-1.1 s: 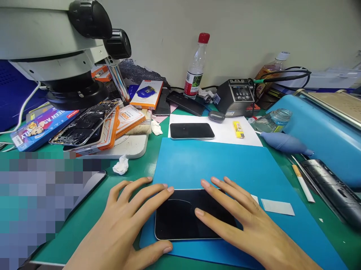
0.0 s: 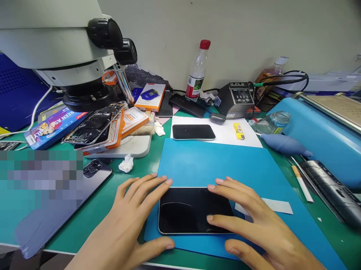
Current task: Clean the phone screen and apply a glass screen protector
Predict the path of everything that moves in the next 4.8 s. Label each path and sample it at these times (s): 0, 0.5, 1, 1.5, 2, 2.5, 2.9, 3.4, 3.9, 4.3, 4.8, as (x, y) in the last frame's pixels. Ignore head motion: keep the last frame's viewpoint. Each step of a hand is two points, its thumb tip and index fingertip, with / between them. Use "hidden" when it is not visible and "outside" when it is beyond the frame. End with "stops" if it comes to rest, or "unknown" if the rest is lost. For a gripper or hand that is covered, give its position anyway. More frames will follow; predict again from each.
left hand: (166, 223)/(173, 186) (151, 224)/(150, 238) (156, 222)/(171, 225) (162, 226)/(156, 237) (159, 223)/(152, 238) (157, 222)/(164, 231) (155, 222)/(170, 234) (160, 226)/(163, 228) (164, 227)/(163, 198) (165, 223)/(165, 183) (168, 227)/(164, 189)
right hand: (225, 241)/(206, 215) (223, 233)/(209, 201) (214, 235)/(201, 195) (219, 237)/(196, 220) (227, 235)/(204, 225) (227, 236)/(206, 228) (214, 247)/(193, 232) (217, 228)/(213, 181) (218, 226)/(213, 185) (196, 194)/(181, 187) (178, 184)/(167, 187)

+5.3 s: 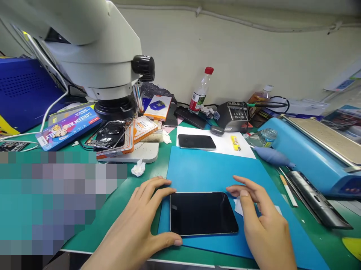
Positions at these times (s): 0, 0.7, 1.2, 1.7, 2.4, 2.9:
black-screen smartphone with silver frame: (202, 214) (203, 214) (208, 221) (205, 216) (198, 214) (198, 215)
left hand: (173, 230)/(177, 193) (169, 230)/(170, 194) (167, 226)/(170, 192) (165, 225)/(170, 191) (168, 221)/(173, 192) (179, 232)/(178, 191)
right hand: (243, 187)/(235, 179) (239, 197)/(227, 186) (251, 212)/(240, 185) (247, 212)/(239, 183) (236, 193)/(220, 185) (233, 188)/(221, 181)

